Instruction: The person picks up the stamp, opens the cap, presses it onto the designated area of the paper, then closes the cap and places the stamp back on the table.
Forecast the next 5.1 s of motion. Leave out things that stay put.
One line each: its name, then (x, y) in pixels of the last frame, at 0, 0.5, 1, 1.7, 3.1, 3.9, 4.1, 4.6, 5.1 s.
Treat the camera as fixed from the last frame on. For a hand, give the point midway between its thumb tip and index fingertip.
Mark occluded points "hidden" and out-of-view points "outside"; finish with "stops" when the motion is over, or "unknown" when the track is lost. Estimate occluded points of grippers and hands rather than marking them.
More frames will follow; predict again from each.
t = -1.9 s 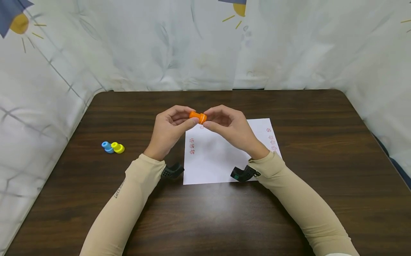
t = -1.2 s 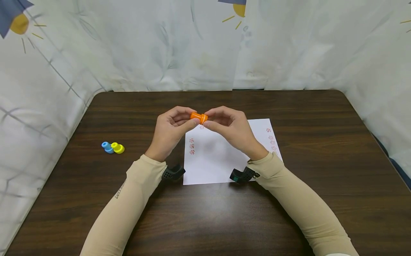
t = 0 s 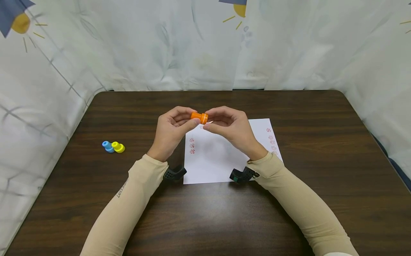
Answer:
orange stamp: (198, 117) (198, 117) (198, 117) (198, 116) (190, 115) (190, 130) (190, 134) (188, 140) (190, 147)
orange stamp cap: (205, 119) (205, 119) (206, 119) (206, 118) (211, 115) (221, 116) (222, 117) (222, 118) (226, 115)
left hand: (191, 116) (191, 116) (191, 117) (191, 116) (182, 114) (183, 131) (183, 135) (182, 142) (184, 149)
right hand: (199, 121) (200, 120) (200, 120) (199, 120) (206, 116) (216, 117) (216, 118) (217, 119) (220, 117)

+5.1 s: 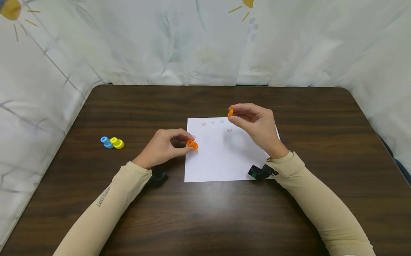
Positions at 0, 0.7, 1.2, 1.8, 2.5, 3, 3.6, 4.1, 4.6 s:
left hand: (186, 147) (186, 151) (186, 153) (186, 154) stops

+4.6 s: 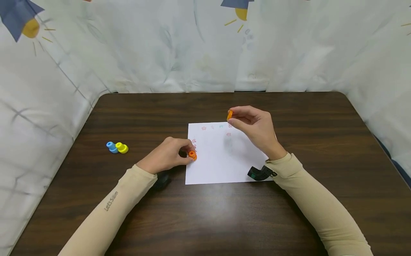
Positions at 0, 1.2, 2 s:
orange stamp: (193, 155) (203, 131) (212, 114)
left hand: (186, 159) (196, 134) (205, 114)

